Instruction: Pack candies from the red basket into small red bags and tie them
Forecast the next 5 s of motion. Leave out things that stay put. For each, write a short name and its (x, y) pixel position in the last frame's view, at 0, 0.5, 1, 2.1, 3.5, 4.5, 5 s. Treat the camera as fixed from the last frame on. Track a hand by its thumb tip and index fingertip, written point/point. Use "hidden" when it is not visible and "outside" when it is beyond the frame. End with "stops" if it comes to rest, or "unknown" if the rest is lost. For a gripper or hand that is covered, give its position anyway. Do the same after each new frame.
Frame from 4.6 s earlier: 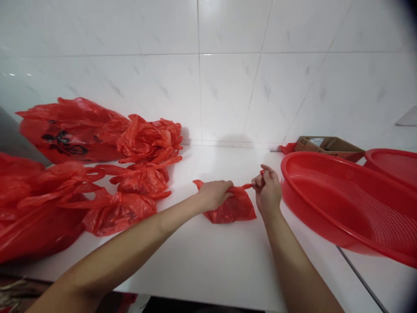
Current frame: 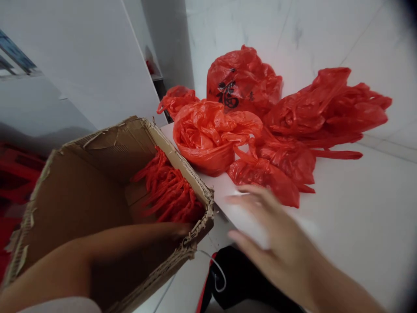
small filled red bag: (264, 181) (264, 181) (264, 181) (148, 198) hidden hidden hidden
small filled red bag: (290, 161) (290, 161) (290, 161) (290, 161) (290, 161) (136, 152) (130, 170)
large cardboard box: (111, 217) (112, 214) (125, 209) (113, 237) (118, 214) (105, 244) (119, 208)
right hand: (238, 239)/(232, 209) (204, 234)/(202, 228) (229, 215)/(226, 195) (205, 235)/(199, 205) (206, 225)/(201, 203) (211, 224)/(203, 205) (213, 219)/(201, 205)

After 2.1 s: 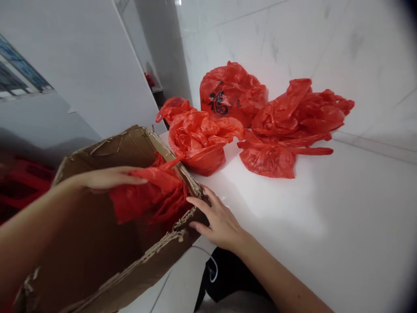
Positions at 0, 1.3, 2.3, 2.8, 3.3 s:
small filled red bag: (269, 160) (269, 160) (137, 154) (132, 171) (129, 182)
large cardboard box: (117, 226) (122, 207) (110, 232) (122, 203) (126, 208)
left hand: (149, 180)/(157, 181) (258, 170)/(258, 165) (142, 148)/(136, 148) unknown
right hand: (195, 223)/(190, 198) (197, 216)/(192, 197) (202, 215)/(194, 198) (203, 211)/(193, 199) (202, 211)/(192, 198)

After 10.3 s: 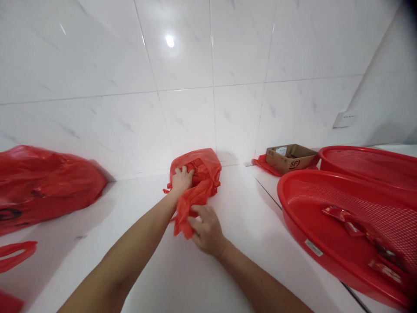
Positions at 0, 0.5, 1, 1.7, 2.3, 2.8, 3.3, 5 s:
bundle of red plastic bags: (197, 170) (191, 173) (187, 178) stops
thin red plastic bag: (190, 209) (195, 215) (226, 238) (202, 239) (207, 230) (202, 264) (197, 261) (241, 292)
left hand: (193, 179)/(191, 172) (181, 196)/(183, 177) (213, 260)/(212, 225) (201, 247)/(204, 250) (208, 249)/(201, 217) (177, 226)/(177, 223) (162, 238)/(163, 245) (203, 275)/(212, 237)
right hand: (186, 228)/(183, 221) (221, 200)/(212, 208) (236, 205)/(235, 215) (220, 223)/(220, 219) (226, 211)/(224, 210) (241, 204)/(240, 199) (247, 291)/(214, 262) (269, 192)/(268, 189)

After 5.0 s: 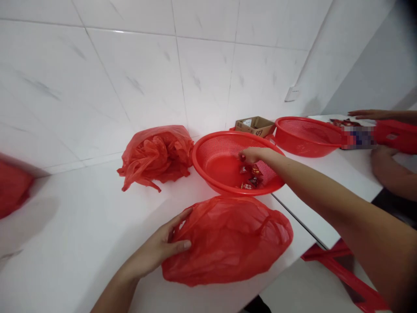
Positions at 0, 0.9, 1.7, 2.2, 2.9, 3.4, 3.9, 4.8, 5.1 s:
thin red plastic bag: (228, 240) (182, 227) (180, 233) (181, 232) (171, 218) (180, 217) (178, 212) stops
red candy packet with black lettering: (243, 157) (182, 210) (165, 218) (177, 220) (192, 205) stops
small red and white candy: hidden (232, 175) (232, 175) (232, 175) (232, 175) (234, 174) (235, 173) (177, 230) (176, 225)
left hand: (193, 240)/(196, 207) (162, 223)/(161, 220) (154, 227)/(161, 227) (160, 227)/(162, 227) (148, 227)/(139, 204) (154, 227)/(142, 205) (149, 228)/(141, 213) (170, 230)/(174, 236) (166, 228)/(168, 236)
right hand: (240, 160)/(240, 157) (182, 193)/(186, 207) (174, 208)/(180, 225) (172, 219)/(173, 222) (196, 192)/(186, 186) unknown

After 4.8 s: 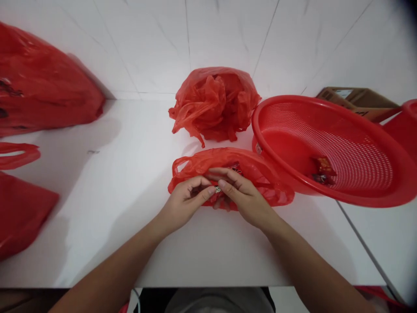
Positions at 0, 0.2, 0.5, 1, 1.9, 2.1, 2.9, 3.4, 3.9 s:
small red and white candy: (217, 190) (216, 184) (218, 185) (217, 183) (214, 176) stops
red candy with gold ends: hidden hidden hidden hidden hidden (309, 153) (217, 185) (220, 188) (224, 192)
left hand: (215, 187)/(216, 194) (211, 184)/(209, 191) (211, 185)/(211, 192) (209, 181)/(209, 189) (211, 194)/(223, 181) (211, 195)/(221, 185) (212, 187)/(206, 190) (218, 196)/(213, 201) (224, 205)/(219, 208)
right hand: (220, 179)/(212, 173) (224, 174)/(220, 179) (225, 175)/(228, 185) (227, 176)/(227, 186) (310, 182)/(300, 177) (306, 162)/(305, 161) (220, 195)/(225, 204) (228, 177)/(237, 195) (230, 175)/(236, 194)

